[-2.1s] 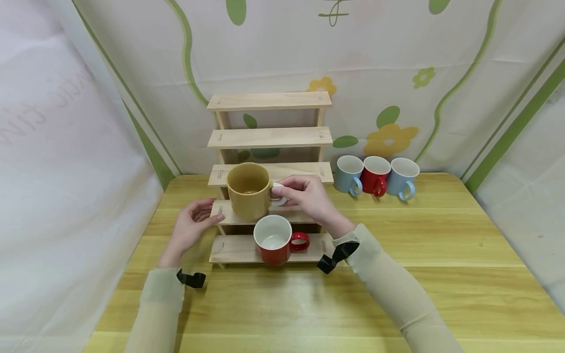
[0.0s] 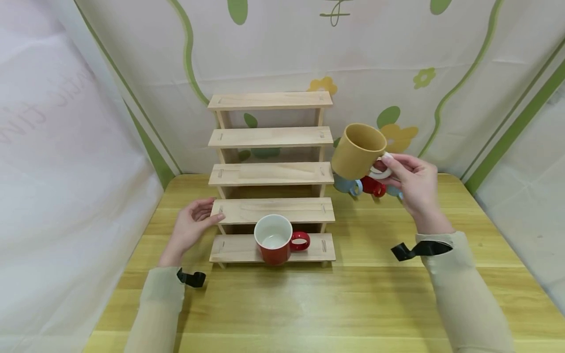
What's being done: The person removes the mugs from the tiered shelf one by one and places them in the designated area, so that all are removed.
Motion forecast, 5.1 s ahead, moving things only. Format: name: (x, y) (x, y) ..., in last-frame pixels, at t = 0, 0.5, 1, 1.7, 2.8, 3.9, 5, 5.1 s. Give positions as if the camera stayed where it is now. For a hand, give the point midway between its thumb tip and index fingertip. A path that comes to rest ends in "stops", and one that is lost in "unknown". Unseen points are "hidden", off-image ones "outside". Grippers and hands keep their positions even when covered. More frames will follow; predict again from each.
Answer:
yellow mug with white handle: (358, 152) (397, 156) (427, 162) (449, 169) (431, 177) stops
right hand: (386, 157) (428, 164) (456, 171) (471, 179) (446, 186) (443, 187) (466, 163) (465, 157)

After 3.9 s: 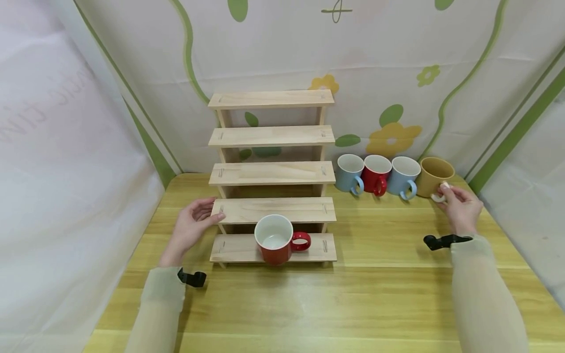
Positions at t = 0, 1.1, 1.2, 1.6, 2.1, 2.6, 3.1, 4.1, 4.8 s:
right hand: (445, 186) (470, 162) (469, 157) (406, 161) (347, 190) (307, 231) (296, 242) (297, 242) (303, 247)

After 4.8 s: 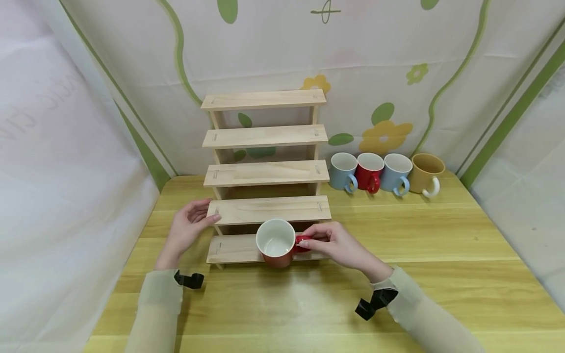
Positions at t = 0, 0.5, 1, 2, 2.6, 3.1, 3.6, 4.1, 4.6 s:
large red mug with white interior: (277, 243) (295, 240) (313, 229) (379, 195) (405, 198) (437, 200) (455, 205) (460, 195) (456, 183)
right hand: (300, 245) (320, 242) (341, 234) (407, 206) (432, 209) (464, 213) (478, 217) (479, 204) (470, 192)

